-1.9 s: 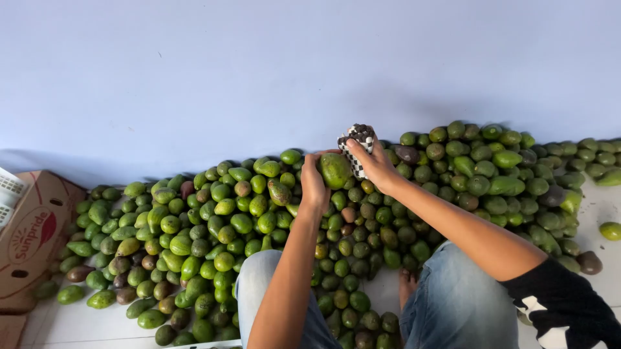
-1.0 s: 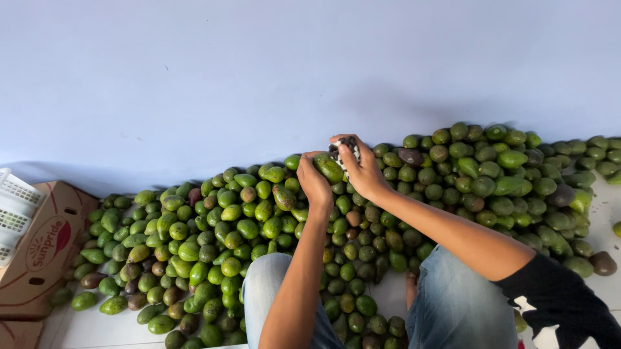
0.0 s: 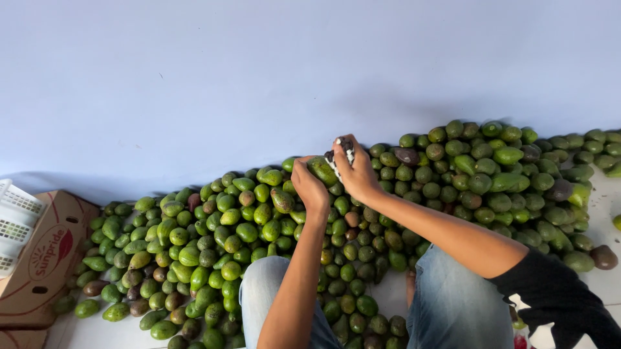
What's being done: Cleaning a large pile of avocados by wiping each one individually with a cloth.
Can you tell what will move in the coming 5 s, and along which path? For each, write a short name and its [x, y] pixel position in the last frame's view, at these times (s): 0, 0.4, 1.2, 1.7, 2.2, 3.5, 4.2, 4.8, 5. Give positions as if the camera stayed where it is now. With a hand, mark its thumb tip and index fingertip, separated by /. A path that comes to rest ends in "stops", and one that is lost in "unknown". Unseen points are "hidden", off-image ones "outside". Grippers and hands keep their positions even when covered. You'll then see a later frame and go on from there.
black-and-white checkered cloth: [341, 154] [336, 159] [354, 142] [340, 154] [339, 156] [348, 161] [343, 144] [335, 174] [344, 164]
large speckled green avocado: [323, 171] [318, 167] [330, 162] [322, 165] [321, 163] [326, 162] [340, 174] [322, 167] [320, 166]
left hand: [295, 163]/[317, 160] [294, 158]/[305, 150] [306, 154]/[318, 164] [298, 159]/[320, 158] [299, 162]/[315, 157] [299, 162]/[321, 150] [316, 163]/[334, 160] [305, 166]/[313, 160] [298, 164]/[311, 157]
right hand: [332, 147]/[332, 153] [331, 152]/[327, 157] [353, 134]/[345, 143] [345, 132]/[340, 140] [332, 148]/[331, 149] [340, 141]/[350, 157] [338, 140]/[335, 142] [330, 177]/[328, 168] [337, 161]/[334, 159]

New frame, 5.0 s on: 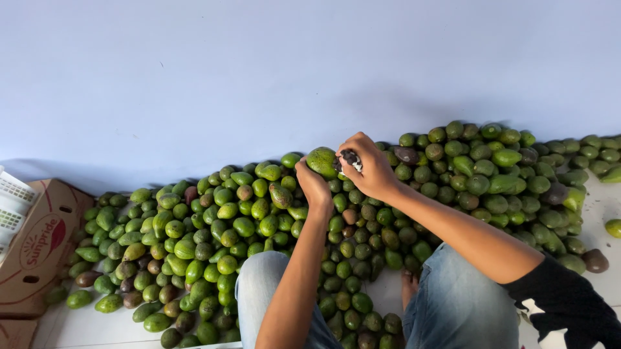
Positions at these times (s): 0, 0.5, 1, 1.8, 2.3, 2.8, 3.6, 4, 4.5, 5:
black-and-white checkered cloth: [348, 160] [366, 147] [356, 144] [353, 142] [352, 138] [358, 137] [340, 156] [356, 148] [345, 153] [343, 171]
large speckled green avocado: [323, 162] [345, 153] [346, 166] [335, 163] [336, 161] [337, 161] [321, 159] [335, 161] [326, 160] [320, 158]
left hand: [301, 159]/[314, 152] [317, 152]/[333, 156] [315, 153]/[333, 149] [306, 159]/[327, 155] [315, 157]/[328, 151] [309, 157]/[329, 154] [294, 157]/[313, 151] [306, 156]/[319, 159] [305, 157]/[320, 150] [297, 158]/[314, 146]
right hand: [341, 157]/[338, 155] [362, 120]/[372, 132] [347, 126]/[356, 136] [351, 135]/[343, 139] [349, 132]/[345, 134] [358, 129]/[350, 132] [335, 149]/[332, 148] [352, 133]/[342, 142] [354, 134]/[345, 141] [349, 141]/[348, 146]

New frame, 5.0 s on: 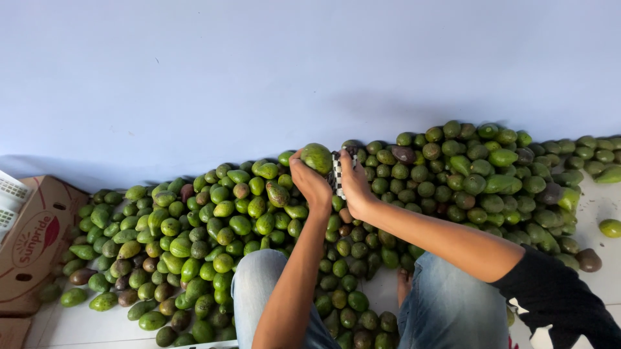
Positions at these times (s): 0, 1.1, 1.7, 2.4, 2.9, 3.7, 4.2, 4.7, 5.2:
black-and-white checkered cloth: [340, 171] [384, 189] [395, 191] [390, 194] stops
large speckled green avocado: [316, 158] [297, 158] [293, 160] [182, 286] hidden hidden hidden hidden hidden
left hand: [294, 158]/[310, 146] [273, 155]/[277, 150] [270, 155]/[273, 157] [169, 289]/[188, 266] unknown
right hand: [346, 140]/[345, 145] [396, 193]/[386, 180] [369, 200]/[370, 184] [194, 289]/[173, 270] unknown

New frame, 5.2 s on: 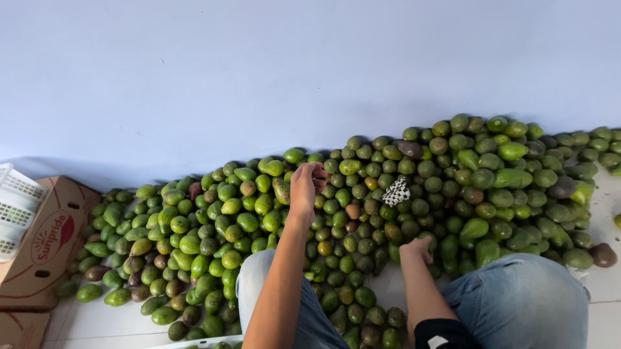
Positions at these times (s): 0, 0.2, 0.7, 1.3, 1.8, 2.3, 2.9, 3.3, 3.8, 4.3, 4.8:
black-and-white checkered cloth: [396, 193] [396, 193] [396, 193] [396, 186] [394, 189] [348, 137] [332, 154] [335, 152] [336, 148] [345, 140] [341, 144]
large smooth green avocado: [427, 242] [425, 216] [327, 175] [298, 170] [300, 168] [309, 174] [319, 179] [319, 178] [315, 166] [326, 154] [320, 158]
left hand: [311, 164]/[323, 164] [312, 164]/[323, 165] [305, 156]/[314, 153] [278, 159]/[286, 159] [280, 160]/[288, 160] [295, 155]/[310, 151] [307, 158]/[312, 143] [307, 157]/[320, 146] [296, 149]/[303, 149] [309, 137]/[312, 134] [300, 145]/[316, 143]
right hand: [439, 246]/[433, 252] [428, 213]/[432, 225] [346, 168]/[324, 174] [381, 186]/[388, 192] [391, 191]/[396, 204] [356, 130]/[359, 132] [336, 153]/[332, 148] [327, 142]/[336, 149] [327, 141]/[332, 121] [338, 128]/[339, 121] [333, 138]/[338, 132]

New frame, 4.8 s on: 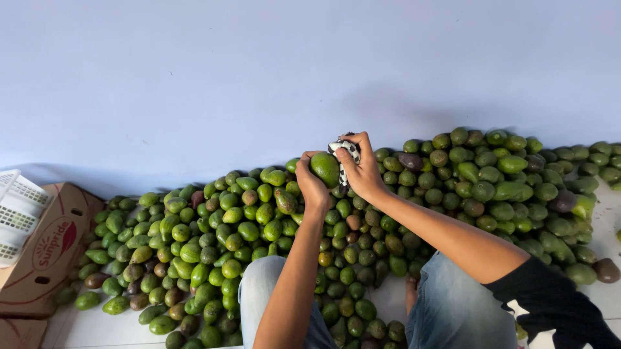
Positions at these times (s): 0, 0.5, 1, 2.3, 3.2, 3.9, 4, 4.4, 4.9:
black-and-white checkered cloth: [345, 155] [348, 152] [342, 164] [338, 166] [347, 159] [344, 163] [344, 164] [347, 163] [344, 158]
left hand: [306, 155]/[321, 154] [315, 155]/[333, 149] [296, 160]/[316, 162] [299, 162]/[313, 164] [301, 162]/[320, 165] [303, 158]/[318, 157] [301, 156]/[312, 152] [300, 164]/[311, 158] [302, 161]/[321, 162]
right hand: [338, 150]/[342, 144] [345, 142]/[346, 143] [336, 158]/[340, 149] [326, 165]/[328, 152] [345, 149]/[342, 142] [344, 148]/[351, 146] [347, 146]/[360, 147] [348, 141]/[356, 133] [330, 161]/[349, 141]

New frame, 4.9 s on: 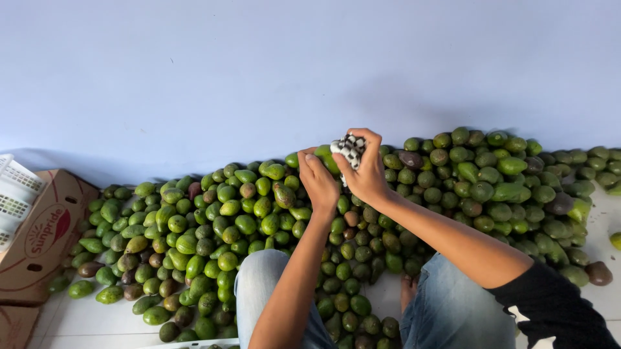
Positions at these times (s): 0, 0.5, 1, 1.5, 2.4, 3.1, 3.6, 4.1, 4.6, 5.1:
black-and-white checkered cloth: [348, 150] [351, 148] [347, 163] [351, 147] [353, 156] [357, 150] [357, 147] [350, 157] [347, 163] [353, 157]
large smooth green avocado: [327, 159] [329, 160] [323, 156] [344, 168] [324, 151] [337, 161] [336, 161] [327, 155] stops
left hand: [305, 153]/[325, 154] [302, 157]/[325, 153] [301, 149]/[304, 148] [321, 154]/[340, 161] [306, 151]/[318, 138] [315, 155]/[338, 144] [311, 157]/[334, 148] [304, 156]/[327, 148] [304, 155]/[325, 148] [308, 159]/[332, 153]
right hand: [334, 154]/[353, 133] [342, 144]/[349, 132] [335, 166]/[340, 151] [336, 141]/[334, 140] [347, 146]/[349, 137] [354, 135]/[352, 133] [351, 141]/[354, 133] [337, 160]/[344, 146] [333, 168]/[341, 153] [358, 145]/[357, 143]

